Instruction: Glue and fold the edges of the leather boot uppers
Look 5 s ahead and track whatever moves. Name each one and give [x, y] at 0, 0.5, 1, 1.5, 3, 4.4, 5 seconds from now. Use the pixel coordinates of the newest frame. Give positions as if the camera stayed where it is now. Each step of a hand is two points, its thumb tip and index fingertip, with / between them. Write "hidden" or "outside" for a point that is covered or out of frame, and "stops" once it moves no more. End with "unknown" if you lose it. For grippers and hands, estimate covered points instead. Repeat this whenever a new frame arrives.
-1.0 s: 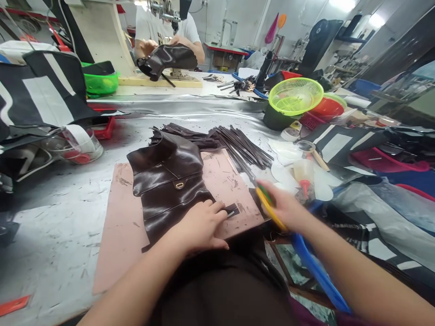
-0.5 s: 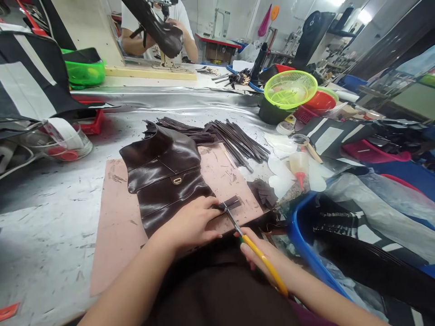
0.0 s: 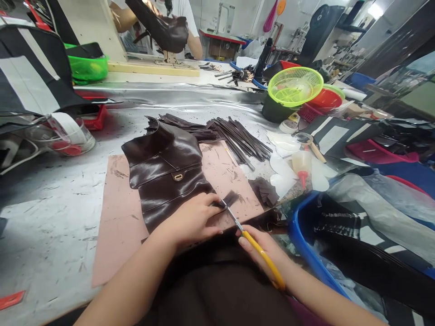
scissors with green and yellow handles: [250, 241] [297, 224] [295, 206] [240, 160] [247, 167] stops
dark brown leather boot upper with buckle: [167, 178] [167, 178] [167, 178] [167, 178] [172, 183] [219, 199] [184, 206]
left hand: [220, 231]/[224, 212] [216, 222]/[223, 207] [222, 216]/[220, 211] [218, 214]/[221, 203] [224, 216]/[226, 219] [48, 221]/[79, 201] [137, 201]/[140, 193]
right hand: [238, 238]/[236, 238] [285, 217]/[284, 208] [288, 205]/[283, 186] [243, 170]/[234, 163] [232, 214]/[230, 219] [219, 153]/[202, 168] [214, 231]/[195, 222]

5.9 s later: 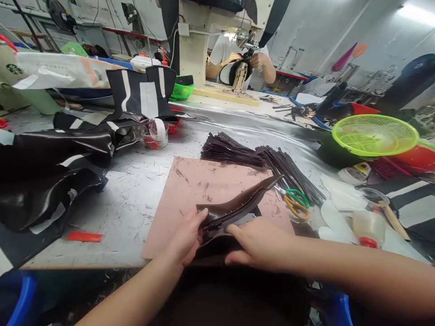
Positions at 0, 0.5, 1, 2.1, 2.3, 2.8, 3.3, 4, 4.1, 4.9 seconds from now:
dark brown leather boot upper with buckle: [231, 222] [231, 229] [232, 230] [228, 235] [228, 235] [228, 235] [225, 234] [227, 236] [227, 235] [227, 232]
left hand: [211, 208]/[211, 209] [207, 225]/[205, 224] [208, 243]/[208, 244] [189, 272]/[188, 279] [189, 271]/[194, 270] [193, 271]/[202, 264] [205, 281]/[208, 253] [204, 270]/[213, 258] [205, 269]/[213, 259] [220, 274]/[229, 254]
right hand: [232, 262]/[234, 247] [217, 256]/[226, 256] [212, 258]/[220, 258] [209, 254]/[223, 257] [210, 253]/[222, 256] [210, 252]/[221, 254] [216, 240]/[225, 245] [233, 244]/[240, 244] [234, 242]/[239, 245] [231, 239]/[237, 243]

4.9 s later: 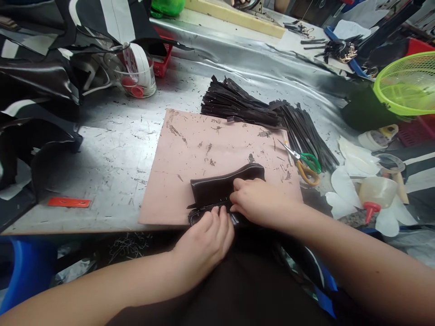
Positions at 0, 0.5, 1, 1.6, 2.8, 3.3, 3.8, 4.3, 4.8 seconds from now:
dark brown leather boot upper with buckle: [228, 197] [235, 197] [236, 194] [238, 192] [239, 195] [242, 198] [233, 201] [234, 198] [234, 198]
thin white and yellow marking pen: [286, 142] [286, 142] [286, 142] [286, 142] [286, 142] [278, 146] [342, 234] [251, 208] [251, 209]
left hand: [220, 236]/[230, 218] [226, 231]/[232, 216] [230, 229]/[237, 218] [244, 225]/[252, 211] [253, 221]/[254, 212] [242, 223]/[250, 210] [225, 238]/[235, 219] [226, 238]/[233, 219] [226, 239]/[232, 221]
right hand: [232, 205]/[238, 207] [259, 201]/[263, 204] [255, 203]/[259, 207] [266, 208]/[280, 206] [271, 195]/[287, 195] [289, 153]/[286, 149] [308, 217]/[288, 216] [237, 209]/[230, 212] [235, 210]/[231, 216]

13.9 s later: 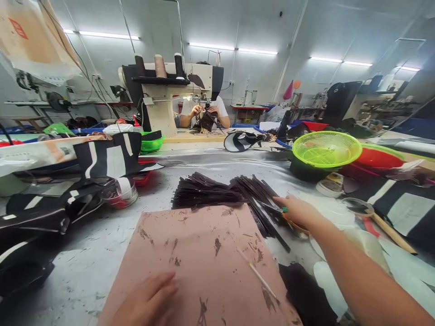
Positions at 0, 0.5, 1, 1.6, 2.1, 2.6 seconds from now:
scissors with green and yellow handles: [287, 214] [294, 219] stops
thin white and yellow marking pen: [258, 275] [258, 275] [258, 275] [258, 275] [240, 252] [229, 238]
dark brown zipper strip: hidden hidden [214, 188] [301, 175] [215, 303] [216, 322]
right hand: [284, 211]/[271, 199] [206, 195]/[206, 195] [210, 183]/[212, 187] [297, 161]/[293, 163] [225, 299]/[226, 293] [240, 241]/[232, 240]

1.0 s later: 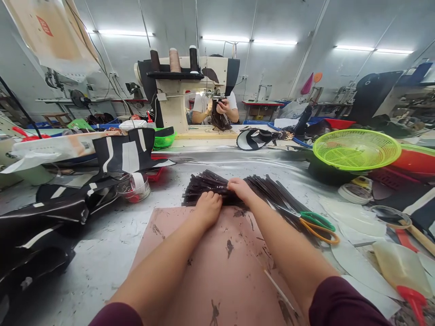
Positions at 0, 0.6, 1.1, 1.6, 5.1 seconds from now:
thin white and yellow marking pen: [279, 290] [279, 290] [255, 258] [242, 240] hidden
dark brown zipper strip: [226, 187] [326, 177] [231, 312] outside outside
left hand: [219, 202]/[221, 199] [224, 204]/[221, 200] [212, 308]/[225, 296] [214, 322]/[220, 298] [185, 258]/[182, 231]
right hand: [222, 181]/[223, 185] [323, 162]/[317, 164] [241, 307]/[241, 300] [254, 244]/[245, 242] [218, 212]/[216, 217]

